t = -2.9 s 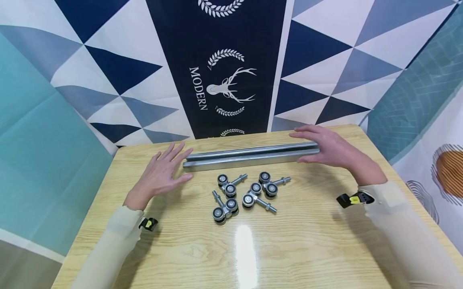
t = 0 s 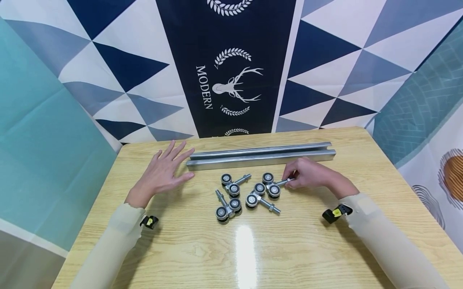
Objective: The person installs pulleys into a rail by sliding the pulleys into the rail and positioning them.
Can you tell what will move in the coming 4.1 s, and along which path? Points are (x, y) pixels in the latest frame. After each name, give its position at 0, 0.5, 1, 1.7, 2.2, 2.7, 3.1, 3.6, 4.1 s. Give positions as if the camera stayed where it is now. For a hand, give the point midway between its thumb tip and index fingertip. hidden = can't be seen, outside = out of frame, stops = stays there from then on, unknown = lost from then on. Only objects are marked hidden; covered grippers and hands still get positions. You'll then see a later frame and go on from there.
four-wheel metal pulley with bolt: (274, 185) (281, 181) (290, 178) (294, 176) (297, 175) (301, 175) stops
right hand: (293, 184) (301, 180) (310, 174) (314, 172) (313, 170) stops

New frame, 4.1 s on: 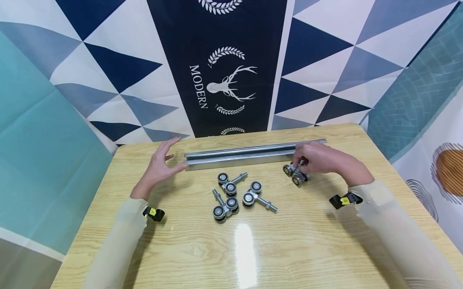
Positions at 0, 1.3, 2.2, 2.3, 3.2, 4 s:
left hand: (191, 151) (199, 156) (201, 160) stops

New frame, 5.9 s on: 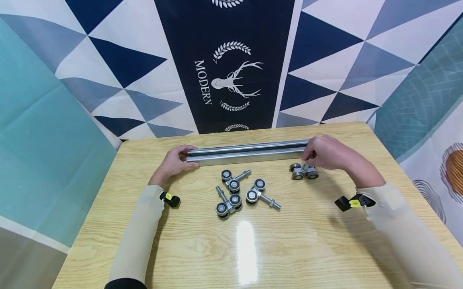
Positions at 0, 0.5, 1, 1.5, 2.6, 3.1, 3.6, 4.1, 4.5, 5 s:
four-wheel metal pulley with bolt: (304, 170) (303, 171) (302, 171) (305, 167) (327, 142) (338, 138) (348, 134) (348, 139) (346, 143) (344, 146)
right hand: (313, 163) (309, 165) (309, 166) (311, 162) (336, 135) (348, 129) (357, 127) (357, 132) (355, 136) (352, 140)

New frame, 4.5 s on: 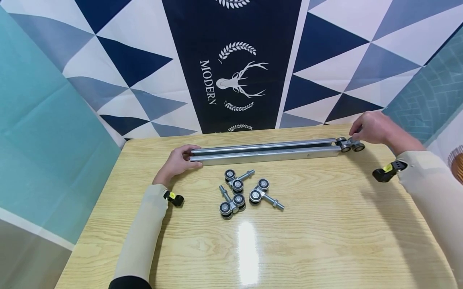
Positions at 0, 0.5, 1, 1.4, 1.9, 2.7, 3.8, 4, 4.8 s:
four-wheel metal pulley with bolt: (350, 144) (348, 147) (349, 147) (349, 147) (348, 147) (344, 146) (334, 146) (333, 146) (320, 147)
right hand: (360, 137) (357, 141) (355, 138) (360, 136) (359, 136) (354, 136) (344, 137) (342, 137) (329, 138)

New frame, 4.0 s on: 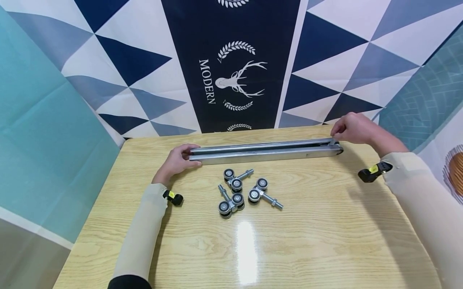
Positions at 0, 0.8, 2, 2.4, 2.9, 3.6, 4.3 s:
four-wheel metal pulley with bolt: (331, 145) (319, 146) (303, 146) (296, 147) (285, 148) (273, 149) (273, 148)
right hand: (341, 137) (328, 137) (311, 138) (303, 140) (292, 140) (280, 140) (279, 141)

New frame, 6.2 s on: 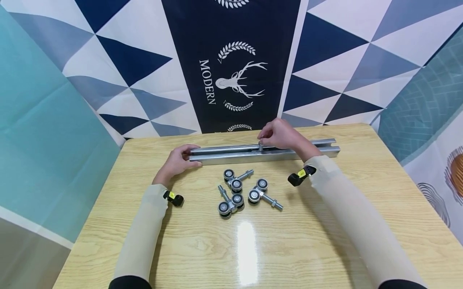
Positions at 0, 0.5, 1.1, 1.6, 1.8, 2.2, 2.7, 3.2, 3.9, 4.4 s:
four-wheel metal pulley with bolt: (261, 149) (261, 149) (258, 149) (258, 149) (259, 149) (270, 148) (261, 149) (250, 150) (238, 150) (229, 150)
right hand: (267, 141) (267, 140) (265, 141) (265, 141) (265, 141) (277, 140) (268, 141) (255, 141) (243, 142) (232, 142)

